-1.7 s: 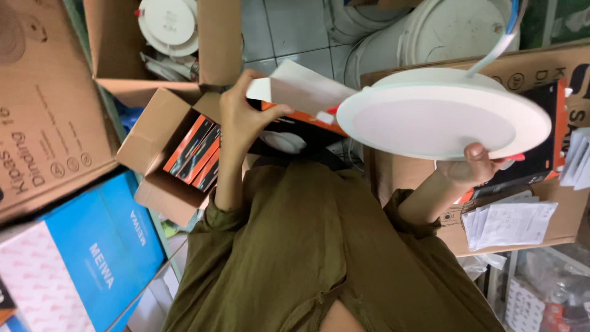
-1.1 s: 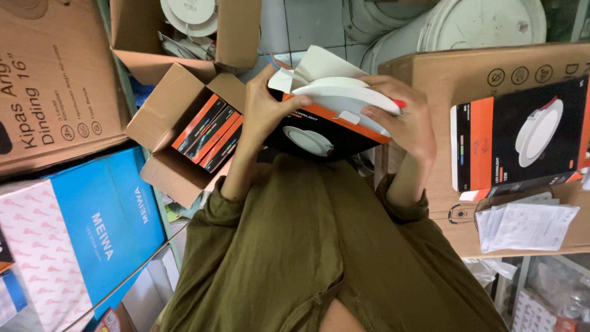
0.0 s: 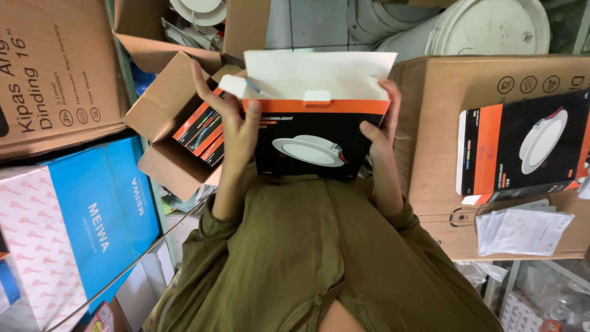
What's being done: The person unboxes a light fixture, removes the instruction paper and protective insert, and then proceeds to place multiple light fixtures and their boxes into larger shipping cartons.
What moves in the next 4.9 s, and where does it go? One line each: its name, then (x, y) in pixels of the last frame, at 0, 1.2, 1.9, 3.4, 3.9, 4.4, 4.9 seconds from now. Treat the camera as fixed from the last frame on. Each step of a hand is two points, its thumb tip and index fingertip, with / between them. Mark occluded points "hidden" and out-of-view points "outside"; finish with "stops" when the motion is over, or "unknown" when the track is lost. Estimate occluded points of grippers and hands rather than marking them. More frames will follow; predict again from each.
black and orange downlight box: (313, 132) (324, 150) (322, 140) (423, 211) (436, 198) (392, 178) (393, 187)
white instruction sheet: (529, 232) (529, 232) (529, 232) (533, 232) (530, 215) (580, 246) (536, 215)
left hand: (257, 101)/(203, 75) (282, 126)/(270, 125) (283, 114)/(265, 91) (376, 209)/(413, 149) (387, 209)/(430, 158) (353, 194)/(371, 137) (349, 200)/(371, 137)
right hand: (362, 124)/(384, 80) (376, 139)/(387, 99) (380, 124)/(398, 94) (489, 210)/(503, 206) (539, 281)/(541, 271) (585, 278)/(589, 277) (502, 221)/(507, 220)

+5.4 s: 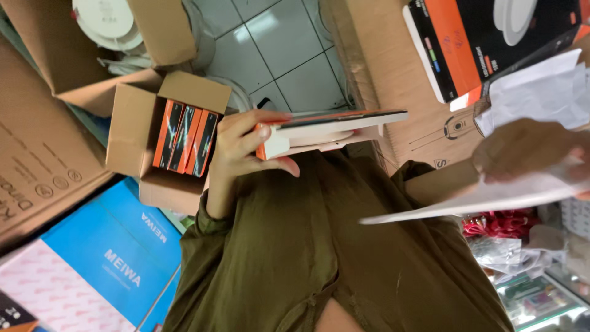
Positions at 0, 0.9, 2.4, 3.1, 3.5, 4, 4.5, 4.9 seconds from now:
black and orange downlight box: (321, 136) (300, 141) (310, 151) (314, 131) (290, 116) (306, 134) (297, 137) (302, 137)
white instruction sheet: (479, 198) (388, 76) (386, 152) (312, 107) hidden hidden hidden hidden
left hand: (298, 178)/(269, 124) (255, 153)/(261, 135) (269, 185)/(274, 164) (282, 169)/(278, 141) (224, 122)/(204, 113) (253, 120)/(246, 119) (233, 97)/(238, 94) (237, 97)/(214, 78)
right hand: (551, 111)/(545, 110) (488, 37)/(485, 30) (463, 169)/(463, 134) (346, 146)/(341, 122) (396, 130)/(428, 52) (350, 109)/(364, 89) (351, 88)/(345, 74) (349, 70)/(334, 55)

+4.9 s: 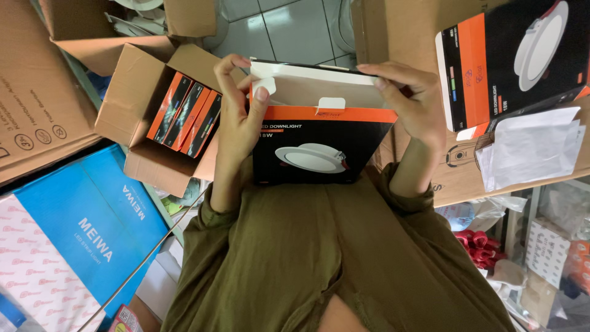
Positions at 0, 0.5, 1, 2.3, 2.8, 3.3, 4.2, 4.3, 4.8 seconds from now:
black and orange downlight box: (318, 140) (318, 139) (320, 141) (317, 131) (290, 121) (198, 86) (135, 112) (144, 113) (165, 108)
left hand: (264, 87)/(243, 64) (269, 87)/(286, 90) (280, 114)/(286, 105) (290, 137)/(291, 114) (275, 145)/(265, 128) (142, 104)/(131, 88) (200, 119)/(173, 120) (202, 119)/(176, 122) (183, 121)/(156, 124)
right hand: (375, 83)/(365, 66) (366, 118)/(357, 101) (361, 115)/(357, 100) (337, 128)/(351, 76) (315, 132)/(314, 88) (225, 95)/(208, 58) (152, 109)/(127, 88) (160, 111)/(136, 91) (178, 109)/(151, 90)

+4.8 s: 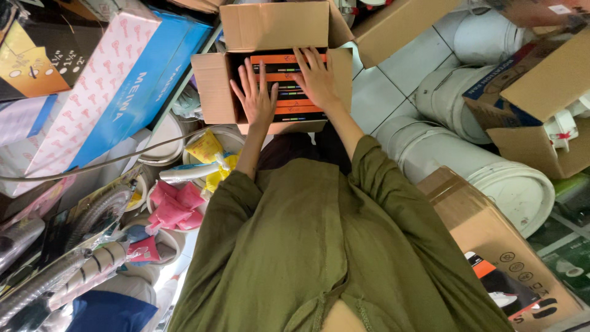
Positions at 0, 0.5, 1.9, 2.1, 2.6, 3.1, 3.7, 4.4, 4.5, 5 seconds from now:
round white LED downlight: hidden hidden hidden hidden outside outside outside (498, 226) (488, 220) (497, 221)
left hand: (277, 82)/(261, 61) (278, 76)/(261, 53) (474, 141)/(480, 147) (501, 139)/(505, 143) (564, 99)/(555, 101) outside/(577, 82) outside (506, 199)/(495, 190) (494, 195)/(485, 182) (491, 200)/(484, 183)
right hand: (289, 75)/(294, 43) (287, 86)/(297, 55) (488, 195)/(499, 188) (512, 214)/(529, 209) (573, 151)/(577, 149) outside/(587, 112) outside (434, 279)/(475, 305) (429, 287)/(457, 317) (415, 271)/(442, 319)

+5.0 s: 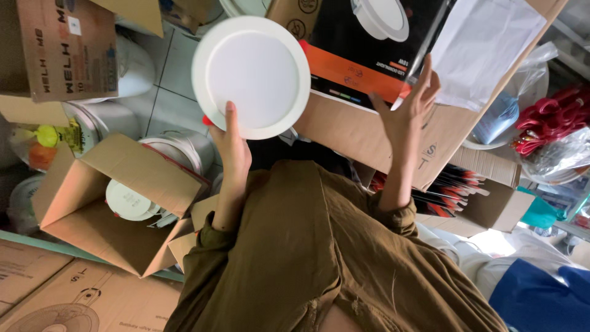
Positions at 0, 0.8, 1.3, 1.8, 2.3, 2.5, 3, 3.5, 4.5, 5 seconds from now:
round white LED downlight: (251, 77) (245, 92) (290, 73) (355, 63) (360, 69) stops
black and orange downlight box: (373, 41) (374, 40) (479, 26) (482, 14) (331, 65) (298, 91) (302, 117) (313, 119) (318, 179) (333, 188)
left hand: (229, 104)/(226, 92) (227, 120)/(209, 110) (261, 95)/(248, 82) (330, 66)/(307, 38) (265, 98)/(269, 73) (255, 123)/(253, 113) (225, 141)/(212, 131) (244, 176)/(193, 140) (278, 212)/(245, 173) (300, 218)/(279, 206)
right hand: (372, 95)/(429, 59) (399, 95)/(394, 89) (460, 114)/(474, 106) (498, 107)/(503, 94) (409, 120)/(408, 101) (392, 121)/(412, 59) (357, 126)/(358, 130) (359, 128)/(361, 112) (404, 149)/(384, 159) (396, 138)/(369, 139)

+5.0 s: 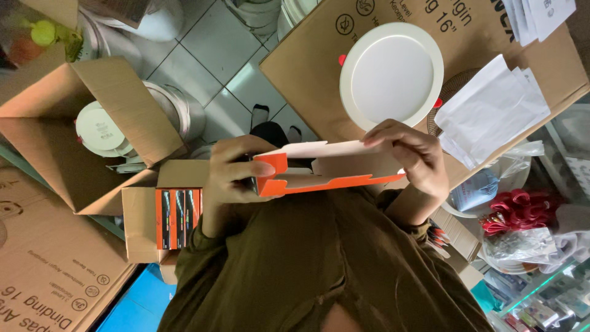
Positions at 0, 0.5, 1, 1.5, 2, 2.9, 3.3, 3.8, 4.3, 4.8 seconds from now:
black and orange downlight box: (327, 171) (322, 167) (317, 153) (324, 158) (328, 157) (320, 167) (319, 172) (293, 169) (280, 163) (282, 162)
left hand: (283, 190)/(270, 165) (271, 214)/(257, 162) (264, 171)/(249, 132) (262, 183)/(242, 143) (266, 186)/(250, 153) (271, 195)/(261, 168) (268, 205)/(259, 172) (236, 189)/(236, 144) (226, 178)/(224, 137) (243, 161)/(234, 125)
right hand: (398, 154)/(375, 144) (373, 153)/(374, 136) (390, 162)/(419, 122) (393, 174)/(423, 150) (402, 175)/(439, 158) (395, 183)/(392, 157) (389, 190)/(400, 150) (350, 216)/(355, 177) (370, 186)/(359, 172) (365, 171)/(363, 164)

